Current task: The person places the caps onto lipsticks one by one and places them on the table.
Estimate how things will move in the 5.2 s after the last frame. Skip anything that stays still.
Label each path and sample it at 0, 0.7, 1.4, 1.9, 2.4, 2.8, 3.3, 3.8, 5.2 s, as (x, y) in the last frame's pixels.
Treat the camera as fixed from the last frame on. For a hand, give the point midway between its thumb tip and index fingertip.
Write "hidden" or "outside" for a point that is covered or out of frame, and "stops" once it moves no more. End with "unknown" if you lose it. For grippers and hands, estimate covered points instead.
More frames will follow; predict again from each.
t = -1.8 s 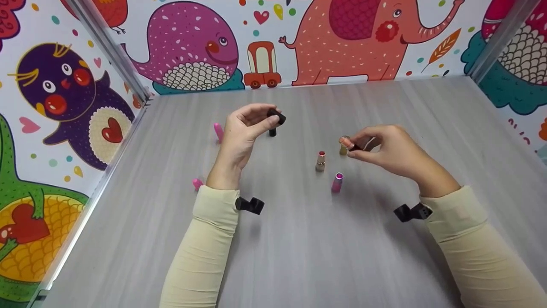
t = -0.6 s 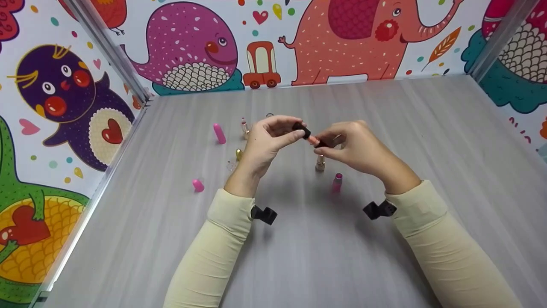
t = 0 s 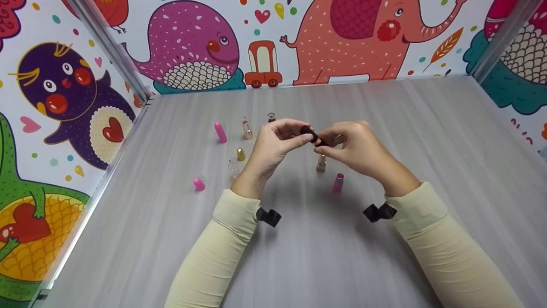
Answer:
black lipstick cap: (309, 134) (310, 135) (312, 135) (301, 121) (294, 98) (296, 103) (302, 112) (305, 118) (305, 118)
black lipstick base: (320, 143) (320, 143) (320, 144) (317, 134) (305, 109) (301, 115) (303, 124) (306, 130) (305, 131)
left hand: (310, 135) (311, 137) (314, 138) (303, 122) (296, 99) (300, 103) (304, 113) (307, 119) (310, 115)
right hand: (314, 151) (316, 152) (316, 152) (322, 143) (336, 132) (337, 136) (340, 169) (336, 189) (336, 191)

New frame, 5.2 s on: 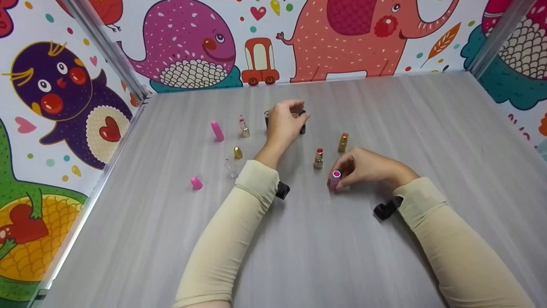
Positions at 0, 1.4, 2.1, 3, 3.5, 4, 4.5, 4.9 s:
pink lipstick cap: (196, 183) (196, 183) (196, 183) (196, 182) (195, 175) (195, 159) (212, 150) (236, 137)
left hand: (307, 112) (209, 144) (192, 178) (199, 186) (197, 176) (199, 160) (215, 150) (240, 136)

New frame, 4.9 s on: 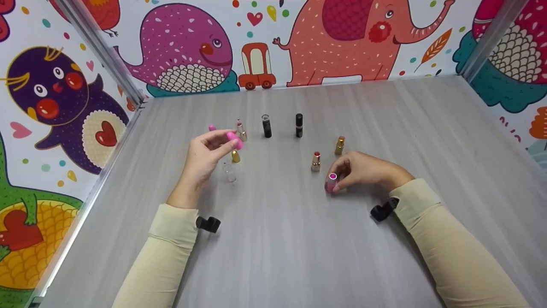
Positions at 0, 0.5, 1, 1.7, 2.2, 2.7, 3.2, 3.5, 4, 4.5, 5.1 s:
pink lipstick cap: (234, 140) (256, 127) (264, 130) (266, 130) (270, 132) (279, 137) (296, 149) (299, 152) stops
pink lipstick base: (332, 182) (332, 184) (332, 184) (336, 174) (333, 161) (323, 163) (315, 165) (314, 165) (312, 161) stops
left hand: (237, 140) (258, 126) (265, 130) (267, 130) (269, 131) (280, 137) (297, 149) (300, 152) stops
right hand: (332, 191) (331, 192) (331, 192) (335, 183) (333, 172) (321, 174) (314, 177) (313, 174) (307, 167) stops

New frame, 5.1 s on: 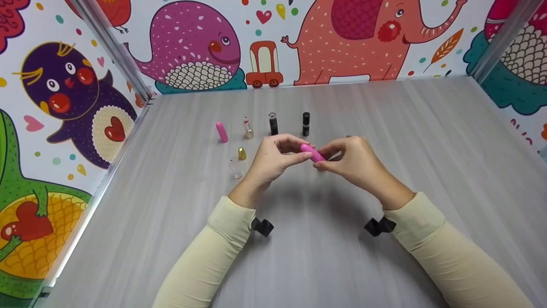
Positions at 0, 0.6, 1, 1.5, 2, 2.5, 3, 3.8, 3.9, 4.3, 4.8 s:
pink lipstick cap: (309, 151) (311, 151) (316, 142) (337, 120) (351, 105) (346, 101) (347, 112) (340, 117) stops
pink lipstick base: (319, 159) (319, 158) (322, 151) (337, 131) (347, 117) (342, 111) (344, 122) (336, 127) stops
left hand: (310, 154) (313, 153) (295, 139) (251, 132) (229, 149) (240, 167) (240, 170) stops
right hand: (314, 165) (312, 162) (316, 155) (333, 134) (346, 113) (343, 108) (346, 120) (338, 125) (338, 126) (339, 126) (346, 123)

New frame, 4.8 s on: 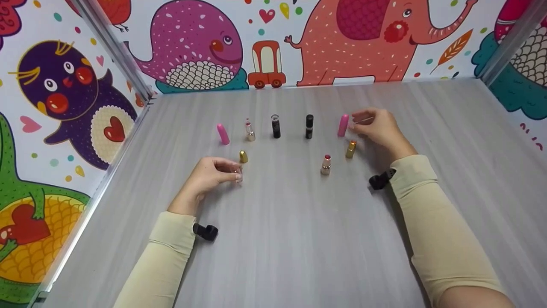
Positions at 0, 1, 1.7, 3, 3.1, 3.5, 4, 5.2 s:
clear lipstick cap: (238, 175) (237, 175) (238, 175) (237, 174) (237, 174) (241, 172) (246, 157) (262, 133)
left hand: (240, 177) (240, 176) (240, 176) (240, 176) (240, 176) (243, 173) (248, 156) (260, 126)
right hand: (351, 126) (368, 131) (333, 161) (324, 174) stops

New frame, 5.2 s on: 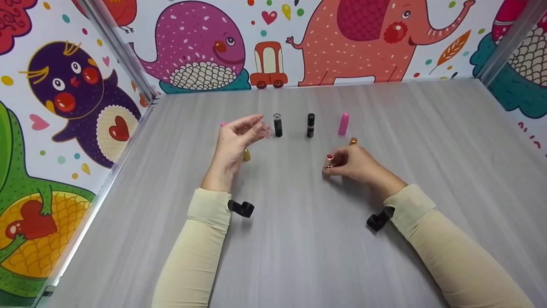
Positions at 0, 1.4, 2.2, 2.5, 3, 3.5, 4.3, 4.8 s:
clear lipstick cap: (265, 130) (284, 135) (301, 145) (304, 147) (309, 152) stops
rose-gold lipstick with red tip: (328, 163) (318, 158) stops
left hand: (263, 124) (281, 131) (300, 145) (303, 147) (308, 151) (310, 153) stops
right hand: (327, 173) (319, 169) (316, 170) (316, 170) (314, 169) (312, 167) (313, 168) (308, 164)

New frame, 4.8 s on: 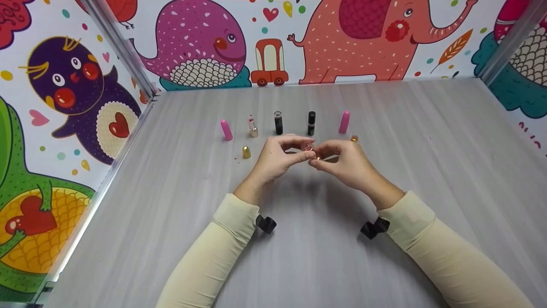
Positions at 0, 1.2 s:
clear lipstick cap: (309, 148) (348, 114)
rose-gold lipstick with red tip: (315, 155) (348, 121)
left hand: (314, 151) (249, 124)
right hand: (309, 162) (342, 125)

